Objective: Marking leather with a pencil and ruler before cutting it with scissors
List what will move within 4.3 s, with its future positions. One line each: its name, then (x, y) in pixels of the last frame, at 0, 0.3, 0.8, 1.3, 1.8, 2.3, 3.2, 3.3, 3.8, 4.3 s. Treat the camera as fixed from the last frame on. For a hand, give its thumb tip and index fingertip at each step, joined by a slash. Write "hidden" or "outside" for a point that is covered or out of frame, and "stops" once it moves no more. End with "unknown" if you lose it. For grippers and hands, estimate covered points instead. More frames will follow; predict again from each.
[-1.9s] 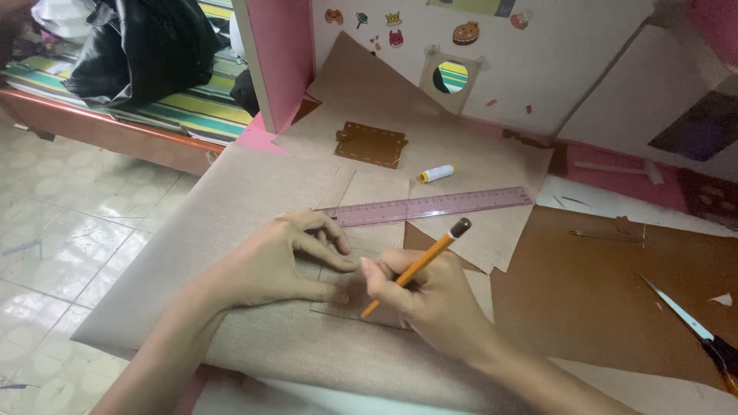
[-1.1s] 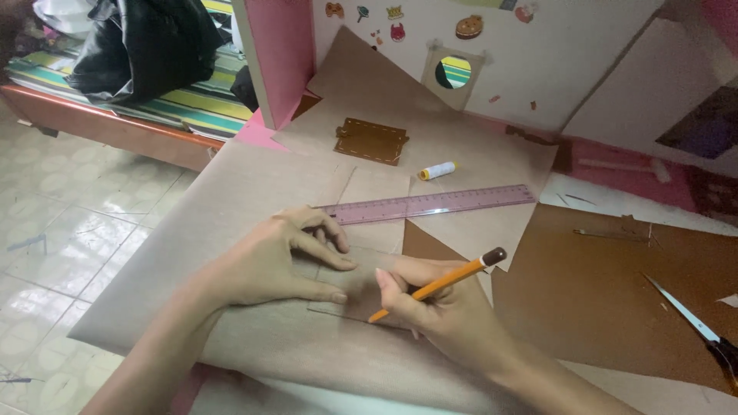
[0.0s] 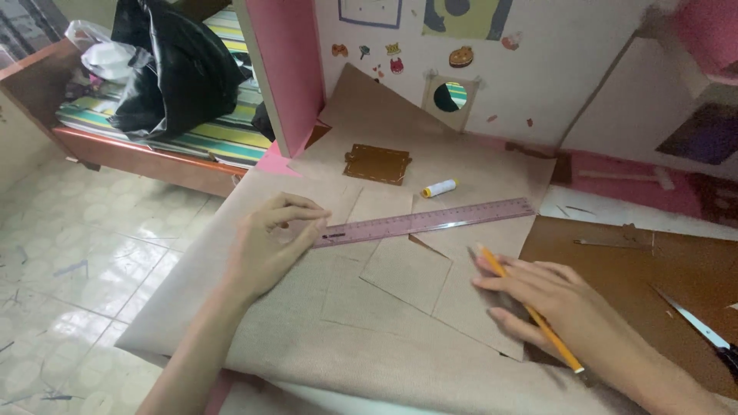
orange pencil: (533, 314) (513, 311) (577, 269) (691, 215) (517, 273) (508, 325) (519, 335) (521, 339) (523, 328) (519, 327)
small beige rectangular template: (441, 288) (437, 292) (480, 268) (564, 231) (423, 290) (417, 297) (416, 306) (415, 308) (413, 305) (411, 302)
left hand: (324, 225)/(331, 217) (347, 260)/(349, 236) (334, 238)/(340, 226) (334, 239)/(342, 228) (330, 234)/(337, 226) (378, 325)/(403, 295) (366, 331)/(395, 319) (363, 332)/(395, 321) (363, 331)/(390, 309) (349, 320)/(378, 304)
right hand: (489, 320)/(471, 282) (462, 337)/(484, 306) (511, 288)/(545, 269) (576, 216)/(650, 220) (467, 282)/(492, 276) (462, 329)/(482, 330) (470, 344)/(487, 337) (469, 349)/(490, 339) (471, 337)/(485, 326) (469, 334)/(481, 326)

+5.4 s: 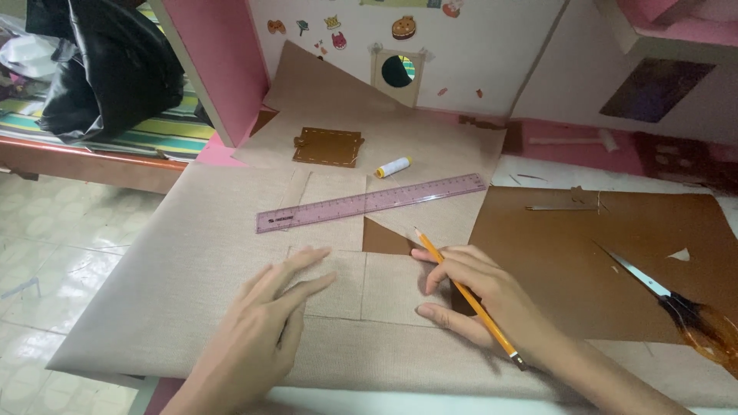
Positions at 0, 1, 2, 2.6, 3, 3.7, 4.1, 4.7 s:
orange pencil: (469, 297) (545, 229) (450, 315) (471, 308) (487, 310) (490, 297) (506, 303) (530, 310)
small beige rectangular template: (363, 286) (369, 285) (362, 280) (364, 284) (365, 285) (376, 284) (381, 283) (384, 282)
left hand: (293, 312)/(337, 284) (347, 317)/(373, 316) (347, 319)/(374, 318) (341, 322)/(375, 320) (341, 322)/(377, 319) (329, 317)/(398, 310) (329, 310)/(405, 311) (336, 310)/(416, 309)
right hand: (419, 311)/(433, 300) (504, 197)/(457, 218) (382, 295)/(380, 327) (402, 291)/(406, 329) (414, 292)/(428, 333) (421, 287)/(433, 329) (432, 291)/(454, 330) (445, 294)/(489, 320)

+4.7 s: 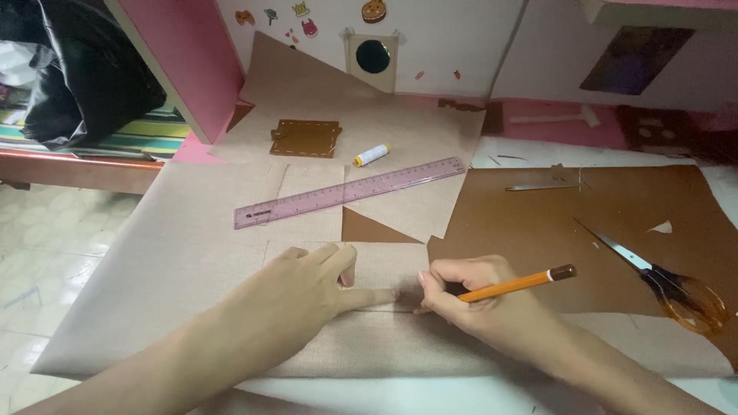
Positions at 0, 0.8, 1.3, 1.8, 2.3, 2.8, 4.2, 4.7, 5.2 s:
orange pencil: (496, 290) (501, 283) (509, 284) (582, 233) (511, 229) stops
small beige rectangular template: (362, 271) (387, 271) (386, 272) (335, 277) (350, 294) (365, 289) (452, 172) stops
large beige leather sheet: (208, 282) (208, 282) (208, 282) (208, 282) (208, 282) (208, 282) (208, 282) (272, 309) (259, 295)
left hand: (315, 302)/(395, 297) (322, 320)/(403, 298) (333, 312)/(416, 299) (309, 324)/(329, 271) (299, 372)/(322, 342) (219, 258)/(228, 238) (338, 249)/(346, 255) (362, 278)/(363, 255) (361, 265)/(369, 251)
right hand: (422, 279)/(465, 303) (434, 282)/(473, 303) (442, 279)/(484, 303) (518, 209)/(513, 214) (395, 281)/(377, 250) (385, 278)/(370, 250) (662, 308)/(677, 292) unknown

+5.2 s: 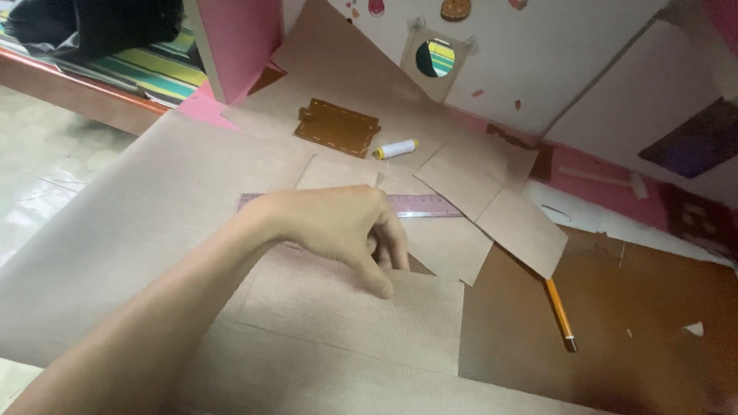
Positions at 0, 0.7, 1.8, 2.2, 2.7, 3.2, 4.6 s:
scissors with orange and black handles: hidden (571, 406) (526, 405) (517, 406) stops
large beige leather sheet: (259, 317) (277, 291) (289, 291) (286, 292) (294, 289) (286, 290) (292, 290)
left hand: (386, 300)/(395, 282) (402, 284)/(399, 280) stops
right hand: (728, 385)/(707, 377) outside outside outside/(561, 411) outside outside/(559, 404) outside/(556, 406)

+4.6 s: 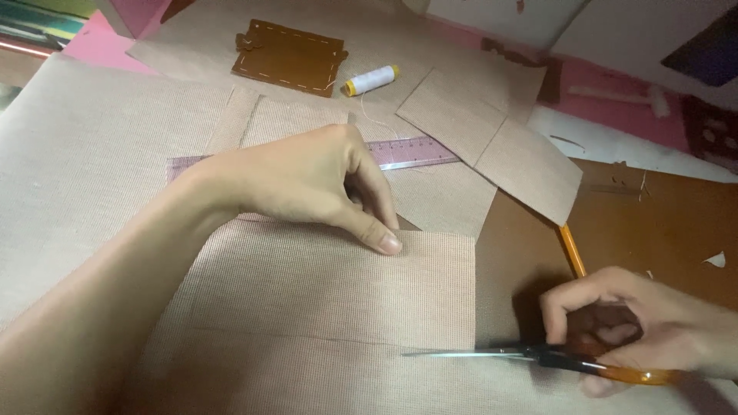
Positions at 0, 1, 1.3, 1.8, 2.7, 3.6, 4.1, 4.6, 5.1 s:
right hand: (576, 396)/(573, 362) (578, 388)/(571, 371) (576, 397)/(575, 370) (582, 375)/(579, 368) (585, 362)/(579, 363) (565, 390)/(574, 367) (568, 376)/(575, 367) (572, 373)/(573, 364) (571, 368)/(576, 361)

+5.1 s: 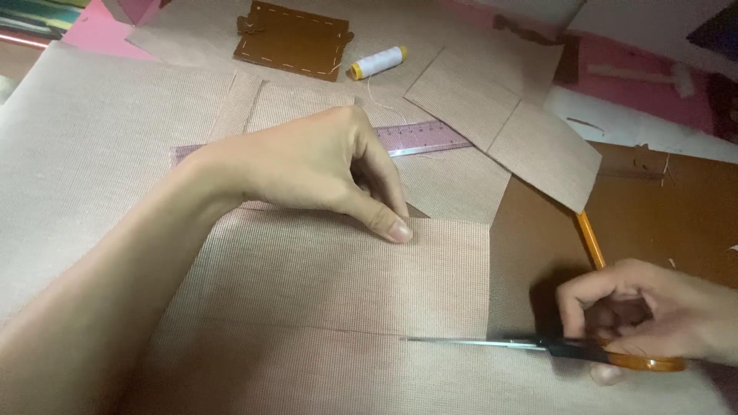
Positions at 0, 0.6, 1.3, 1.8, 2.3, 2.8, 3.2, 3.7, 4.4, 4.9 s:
right hand: (585, 360)/(590, 353) (583, 383)/(582, 350) (587, 388)/(585, 349) (583, 386)/(591, 349) (575, 382)/(589, 355) (598, 381)/(599, 352) (578, 380)/(572, 353) (573, 385)/(574, 352) (570, 385)/(580, 354) (577, 374)/(577, 352)

